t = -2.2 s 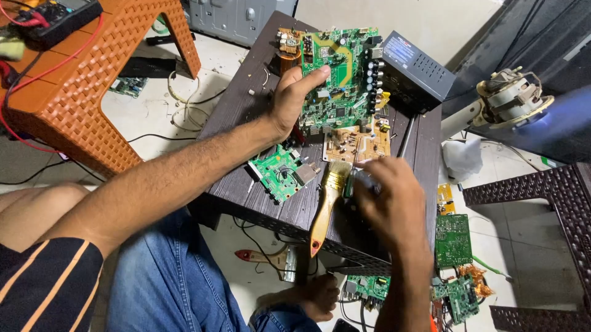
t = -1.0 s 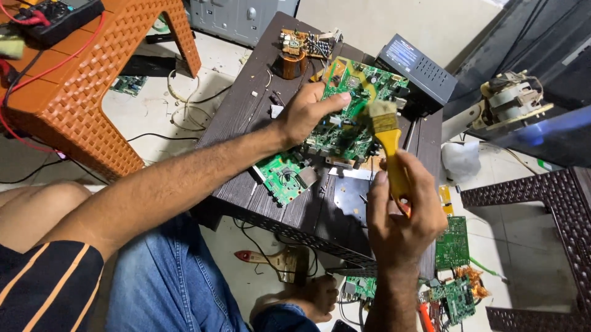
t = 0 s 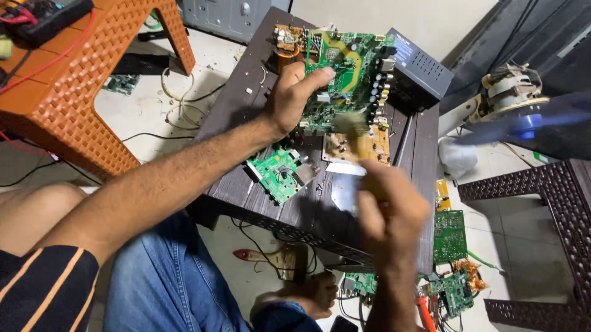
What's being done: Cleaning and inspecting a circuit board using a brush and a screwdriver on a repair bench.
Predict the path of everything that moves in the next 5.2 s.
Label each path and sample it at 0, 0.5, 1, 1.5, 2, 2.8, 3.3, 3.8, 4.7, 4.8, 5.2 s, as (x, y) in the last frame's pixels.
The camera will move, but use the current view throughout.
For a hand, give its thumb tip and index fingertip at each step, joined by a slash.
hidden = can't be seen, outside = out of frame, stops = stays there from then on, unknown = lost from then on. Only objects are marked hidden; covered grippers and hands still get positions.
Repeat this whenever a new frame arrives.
yellow-handled paintbrush with red tip: (363, 159) (358, 159) (380, 157) (375, 154) (319, 167) (323, 166) (351, 156) (358, 152) (320, 174) (342, 164) (319, 173)
right hand: (367, 186)/(361, 169) (358, 192)/(349, 171) (372, 187)/(367, 181) (365, 183)/(363, 161) (316, 203)/(307, 178) (334, 199)/(319, 181) (336, 192)/(339, 167) (344, 189)/(343, 173) (318, 200)/(308, 187) (336, 194)/(330, 178) (317, 201)/(308, 189)

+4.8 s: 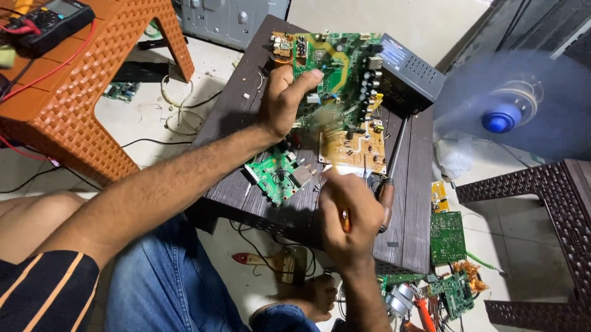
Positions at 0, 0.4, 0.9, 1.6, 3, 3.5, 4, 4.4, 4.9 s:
large green circuit board with yellow band: (335, 81) (334, 85) (335, 88) (336, 83) (331, 80) (323, 76) (323, 77) (324, 79) (327, 81)
yellow-handled paintbrush with red tip: (333, 161) (311, 171) (304, 174) (314, 172) (326, 165) (324, 164) (344, 158) (313, 164) (323, 166)
right hand: (329, 191)/(322, 176) (310, 198)/(302, 188) (306, 195)/(293, 185) (317, 195)/(305, 189) (333, 187)/(321, 187) (327, 191)/(318, 188) (337, 180)/(331, 174) (324, 191)/(311, 182) (334, 190)/(320, 186)

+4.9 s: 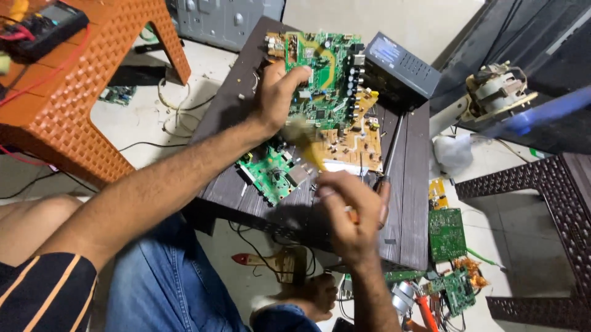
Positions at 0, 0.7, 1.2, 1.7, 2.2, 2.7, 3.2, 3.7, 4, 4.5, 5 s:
large green circuit board with yellow band: (322, 81) (330, 93) (336, 100) (333, 94) (332, 90) (311, 63) (313, 73) (323, 79) (326, 80) (332, 90) (363, 76)
yellow-handled paintbrush with red tip: (320, 166) (362, 151) (359, 139) (349, 159) (352, 156) (305, 171) stops
green-handled screwdriver: (361, 170) (361, 170) (361, 170) (361, 170) (361, 170) (361, 170) (361, 170) (358, 174) (369, 179) (419, 179) (549, 180)
left hand: (309, 71)/(296, 87) (318, 81)/(306, 95) (323, 93)/(314, 106) (318, 84)/(311, 100) (319, 81)/(298, 96) (296, 51)/(285, 66) (299, 57)/(295, 71) (307, 64)/(291, 85) (308, 66)/(294, 87) (327, 82)/(313, 89) (360, 54)/(353, 70)
right hand: (330, 189)/(317, 186) (358, 171)/(348, 163) (351, 171)/(344, 162) (343, 184)/(333, 182) (343, 185)/(337, 179) (318, 195)/(320, 170) (386, 188)/(388, 180) (355, 183)/(366, 185) (386, 165)/(388, 175) (422, 173)/(422, 161) (504, 164)/(496, 158)

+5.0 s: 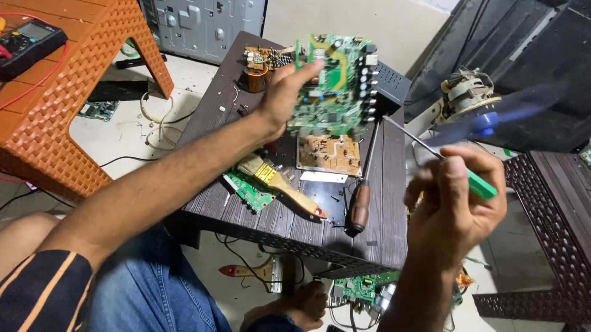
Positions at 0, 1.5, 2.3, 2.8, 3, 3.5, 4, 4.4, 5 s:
large green circuit board with yellow band: (332, 85) (338, 107) (337, 110) (343, 113) (342, 113) (342, 112) stops
green-handled screwdriver: (448, 163) (401, 152) (353, 159) (348, 158) (349, 159) (351, 158) (348, 159) stops
left hand: (328, 65)/(324, 80) (326, 100)/(322, 103) (329, 98)/(323, 101) (339, 102)/(324, 99) (338, 103)/(322, 100) (336, 102)/(324, 100) (337, 104)/(331, 103) (332, 113)/(331, 108) (330, 111)/(331, 105)
right hand: (458, 160)/(452, 155) (403, 153)/(412, 139) (366, 159)/(362, 158) (361, 161)/(356, 160) (362, 162)/(354, 162) (362, 161)/(357, 159) (361, 164)/(354, 161) (360, 166)/(349, 164) (359, 167)/(352, 159)

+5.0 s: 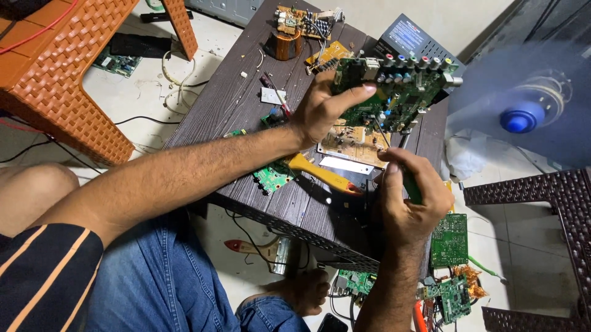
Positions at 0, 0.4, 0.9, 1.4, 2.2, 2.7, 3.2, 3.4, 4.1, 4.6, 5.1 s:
large green circuit board with yellow band: (390, 95) (391, 95) (393, 96) (394, 97) (390, 92) (382, 94) (388, 104) stops
green-handled screwdriver: (396, 160) (392, 162) (392, 163) (391, 163) (389, 159) (386, 163) (376, 162) (378, 163) (383, 167) (377, 167) (370, 170)
left hand: (369, 92)/(372, 85) (370, 96)/(370, 93) (371, 97)/(375, 95) (366, 103)/(368, 100) (368, 90)/(373, 83) (368, 80)/(334, 109) (372, 84)/(365, 97) (368, 89)/(357, 101) (370, 86)/(362, 98) (366, 90)/(364, 102) (369, 87)/(357, 101)
right hand: (396, 163)/(389, 152) (388, 169)/(377, 161) (388, 169)/(378, 165) (386, 168)/(376, 165) (387, 161)/(378, 157) (387, 170)/(377, 161) (370, 163)/(363, 159) (373, 165)/(365, 158) (378, 166)/(371, 157) (373, 170)/(359, 159) (366, 173)/(351, 166)

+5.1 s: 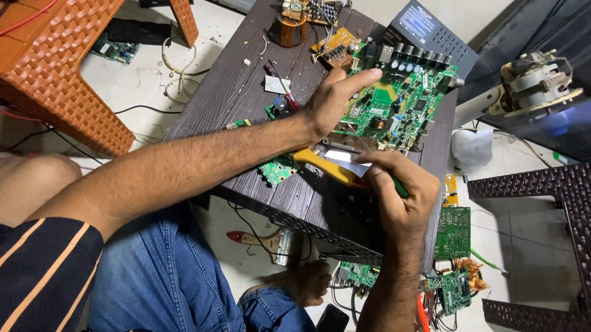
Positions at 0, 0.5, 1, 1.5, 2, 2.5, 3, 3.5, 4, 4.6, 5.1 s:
large green circuit board with yellow band: (395, 96) (392, 95) (392, 95) (390, 96) (390, 99) (390, 99) (395, 105) (394, 112) (395, 113) (395, 109) (392, 97)
green-handled screwdriver: (379, 161) (377, 161) (377, 160) (378, 160) (388, 154) (404, 151) (397, 154) (393, 142) (394, 144) (402, 151) (411, 146)
left hand: (379, 74)/(365, 89) (381, 71)/(366, 86) (378, 70)/(368, 85) (375, 70)/(373, 82) (373, 76)/(377, 79) (372, 78)/(380, 81) (375, 78)/(371, 84) (377, 82)/(373, 93) (380, 82)/(374, 96) (380, 80)/(372, 92) (368, 65)/(371, 82)
right hand: (375, 164)/(359, 157) (376, 164)/(358, 162) (373, 166)/(355, 164) (376, 165)/(358, 162) (386, 163)/(363, 159) (406, 157)/(395, 142) (401, 160)/(382, 152) (399, 158)/(380, 150) (402, 160)/(382, 154) (414, 162)/(394, 158) (435, 148)/(454, 133)

